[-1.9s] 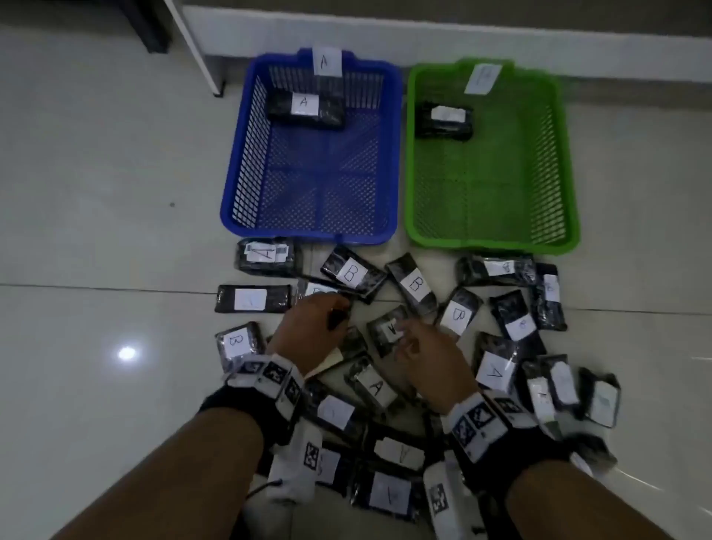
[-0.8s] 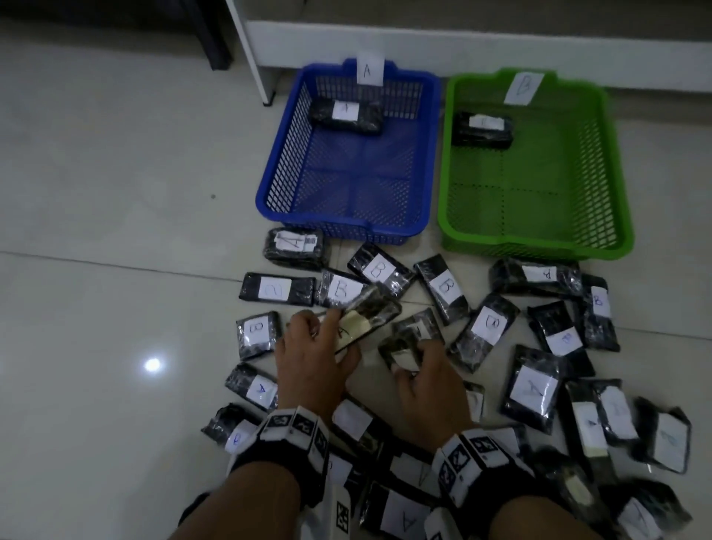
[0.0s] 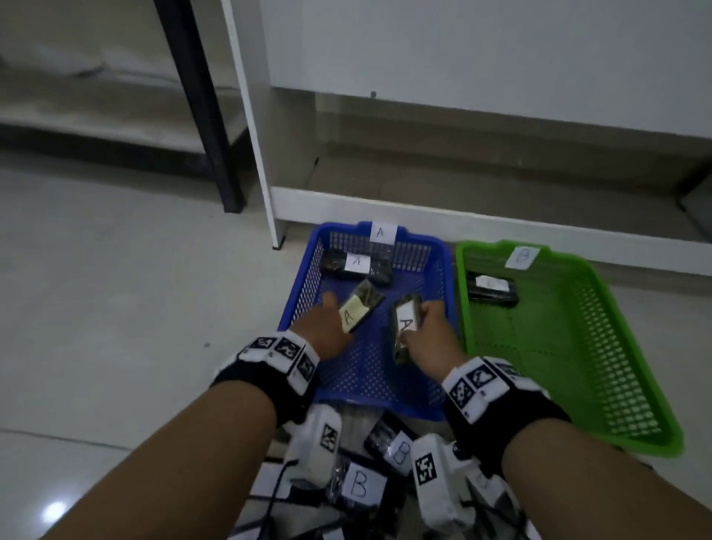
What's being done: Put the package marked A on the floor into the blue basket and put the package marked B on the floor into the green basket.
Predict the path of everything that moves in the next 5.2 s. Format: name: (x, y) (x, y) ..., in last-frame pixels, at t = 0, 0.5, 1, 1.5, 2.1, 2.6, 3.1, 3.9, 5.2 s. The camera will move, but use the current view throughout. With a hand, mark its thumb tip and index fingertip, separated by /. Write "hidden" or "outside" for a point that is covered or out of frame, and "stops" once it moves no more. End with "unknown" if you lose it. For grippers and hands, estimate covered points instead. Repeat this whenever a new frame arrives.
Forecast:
long dark package with yellowish A label: (356, 308) (349, 334) (352, 331) (345, 343) stops
small olive package with white A label: (406, 325) (389, 340) (400, 346) (413, 353) stops
small square dark package marked A: outside outside outside outside outside outside (520, 516) (524, 399) (541, 398)
oblong black package marked B: outside outside outside outside outside outside (602, 407) (567, 376) (563, 382)
left hand: (351, 335)/(336, 307) (336, 356)/(331, 328) (352, 356)/(334, 321) (418, 400)/(426, 376) outside/(461, 492) outside/(464, 510) (512, 502)/(518, 497) (516, 389)/(517, 373) (602, 518)/(621, 496)
right hand: (402, 325)/(415, 310) (392, 345)/(403, 331) (405, 346)/(413, 340) (490, 400)/(473, 388) outside/(524, 492) outside/(537, 526) (615, 428)/(594, 388) (590, 389)/(573, 365) outside

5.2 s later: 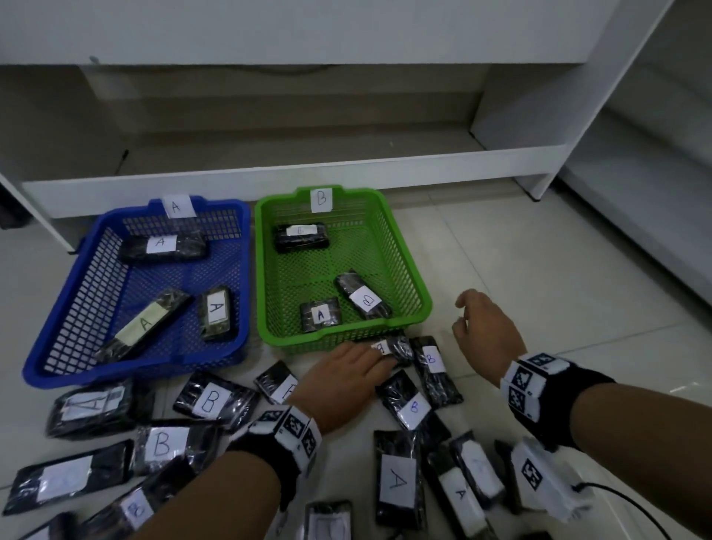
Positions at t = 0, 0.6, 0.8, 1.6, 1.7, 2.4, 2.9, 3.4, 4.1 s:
small square dark package marked A: (320, 315) (320, 315) (320, 315) (320, 315) (320, 315) (320, 315) (326, 294) (197, 306) (173, 348)
long shiny black package marked B: (384, 350) (374, 360) (374, 362) (343, 257) (339, 248) (319, 274) (307, 267) stops
narrow black package with blue B label: (434, 369) (424, 353) (430, 342) (382, 246) (379, 245) (364, 269) (360, 269) (373, 277) (373, 277)
left hand: (372, 387)/(389, 365) (348, 380)/(364, 359) (345, 386)/(364, 358) (333, 286)/(332, 264) (322, 276)/(327, 254) (337, 315)/(327, 299) (334, 305)/(328, 290) (195, 304)/(187, 293) (160, 313)/(169, 284)
right hand: (460, 319)/(459, 305) (427, 376)/(436, 345) (429, 367)/(442, 335) (372, 271)/(390, 237) (373, 269)/(387, 241) (378, 288)/(378, 275) (365, 281)/(372, 269) (268, 316)/(260, 303) (268, 406)/(278, 361)

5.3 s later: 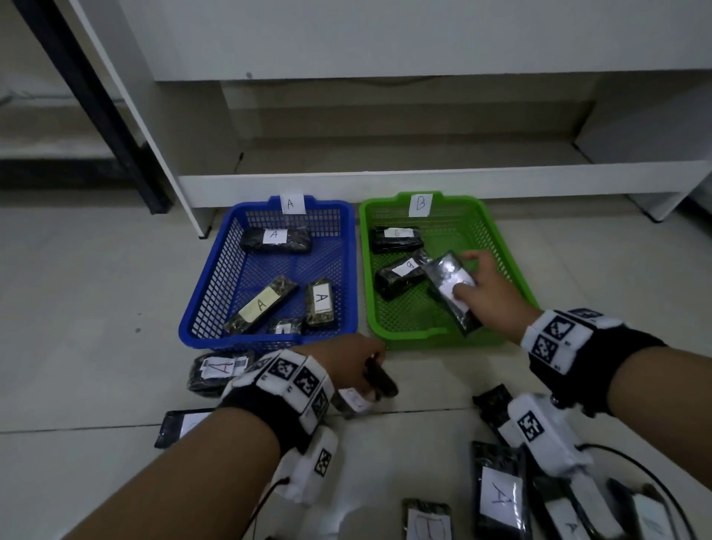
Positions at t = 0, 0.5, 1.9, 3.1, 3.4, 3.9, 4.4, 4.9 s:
flat oblong black package marked B: (454, 289) (454, 286) (440, 306) stops
wide shiny black package marked B: (366, 387) (410, 281) (409, 312) (402, 312) stops
large flat black package marked A: (501, 493) (501, 493) (501, 493) (484, 486) (447, 438) (364, 348) (278, 302) (256, 288)
black package with blue B label: (497, 412) hidden hidden (488, 415) (486, 405) (457, 329) (383, 277) (391, 253)
left hand: (369, 389)/(376, 363) (404, 270)/(399, 258) (404, 309)/(394, 277) (478, 491)/(464, 444) (444, 446)/(427, 405) (353, 355)/(373, 316) (281, 310)/(250, 297) (264, 298)/(230, 291)
right hand: (453, 289)/(458, 255) (459, 298)/(467, 270) (445, 306)/(450, 314) (486, 431)/(487, 389) (478, 411)/(460, 363) (441, 322)/(432, 298) (393, 291)/(392, 260) (397, 267)/(404, 249)

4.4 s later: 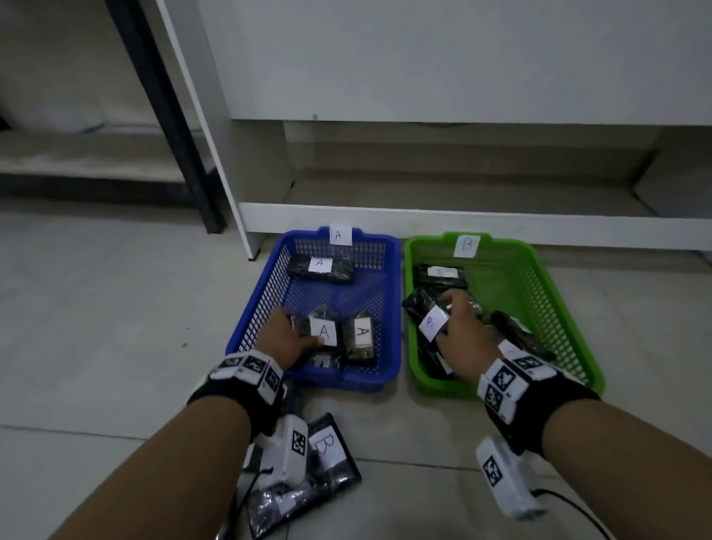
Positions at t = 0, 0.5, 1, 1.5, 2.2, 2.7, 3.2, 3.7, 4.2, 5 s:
large flat black package marked A: (320, 332) (299, 315) (330, 311) (332, 318) (324, 319) stops
black package with blue B label: (431, 318) (439, 294) (429, 297) stops
small package with red B label: outside outside outside outside outside outside outside (490, 359) (453, 358) hidden
long narrow black package marked A: outside outside outside outside outside outside outside (588, 445) (564, 379) (370, 300)
left hand: (325, 341)/(295, 324) (307, 326)/(276, 315) (327, 318)/(312, 310) (333, 328)/(327, 318) outside/(493, 506) outside outside/(477, 535) (480, 352)/(472, 332) (442, 356)/(436, 341) (355, 374)/(338, 371)
right hand: (440, 333)/(441, 301) (443, 308)/(451, 290) (429, 305)/(435, 294) (420, 311)/(436, 283) (592, 476)/(570, 455) outside outside (581, 436)/(598, 408) (577, 372)/(589, 350) (378, 302)/(386, 285)

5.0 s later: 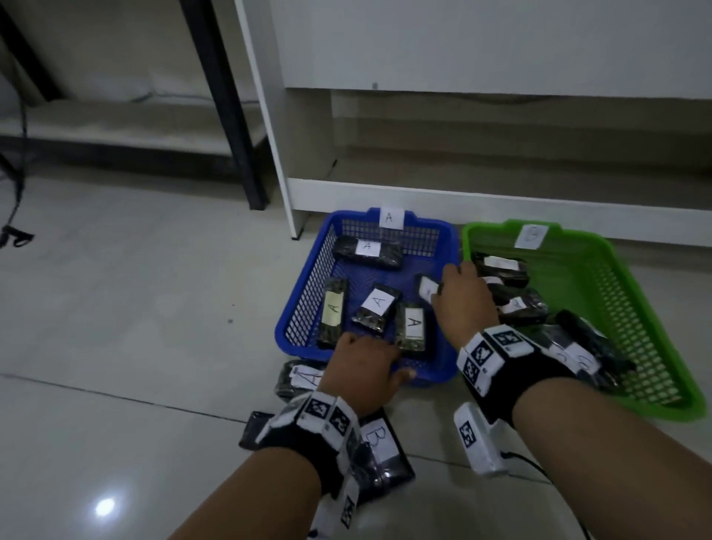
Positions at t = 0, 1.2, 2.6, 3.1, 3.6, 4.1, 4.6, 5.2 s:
long narrow black package marked A: (429, 289) (397, 283) stops
thick black package with barcode A label: (304, 379) (304, 379) (323, 400) (334, 395) (387, 319) (390, 320) (372, 323) (378, 315)
wide black package with large B label: (380, 448) (380, 448) (371, 444) (395, 423) (487, 327) (564, 321) (529, 321) (546, 328)
left hand: (413, 368)/(391, 363) (409, 378)/(394, 369) (312, 410)/(293, 392) (318, 421)/(298, 402) (379, 350)/(356, 331) (382, 325)/(370, 313) (353, 331)/(333, 317) (369, 323)/(349, 316)
right hand: (438, 292)/(446, 275) (417, 297)/(425, 271) (382, 453)/(359, 386) (402, 427)/(384, 368) (499, 337)/(495, 287) (593, 339)/(571, 302) (550, 336)/(533, 327) (567, 353)/(555, 322)

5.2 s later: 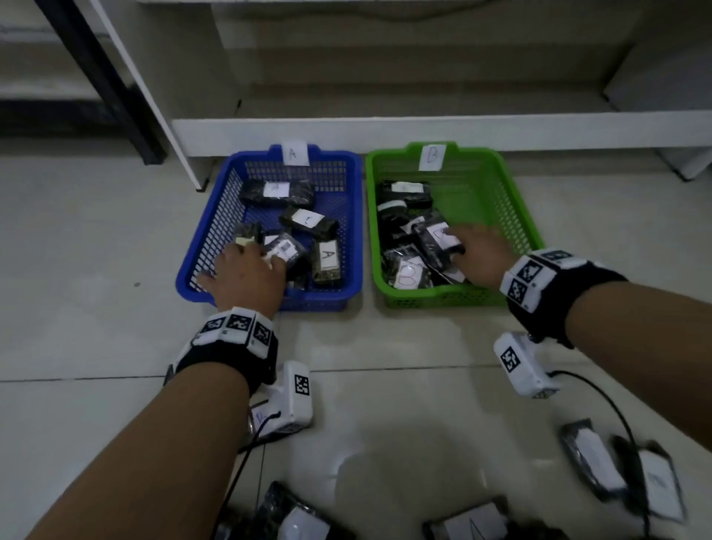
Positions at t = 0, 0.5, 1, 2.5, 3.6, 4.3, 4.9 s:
oblong black package with long A label: (472, 523) (472, 523) (468, 518) (290, 239) (300, 272) (316, 280) (316, 280)
small black package with faint white label: (594, 459) (594, 459) (589, 459) (329, 245) (325, 279) (344, 283) (344, 283)
small black package with wide white B label: (656, 482) (656, 482) (656, 482) (656, 482) (656, 482) (656, 482) (637, 471)
left hand: (272, 259)/(253, 256) (491, 442)/(501, 412) (468, 519)/(490, 474) (275, 249)/(269, 250) (288, 263)/(281, 281) (555, 467)/(553, 434) outside
right hand: (452, 256)/(445, 231) (575, 443)/(537, 359) (581, 456)/(551, 424) (340, 247)/(340, 237) (342, 277)/(327, 268) (629, 462)/(598, 392) (644, 502)/(608, 438)

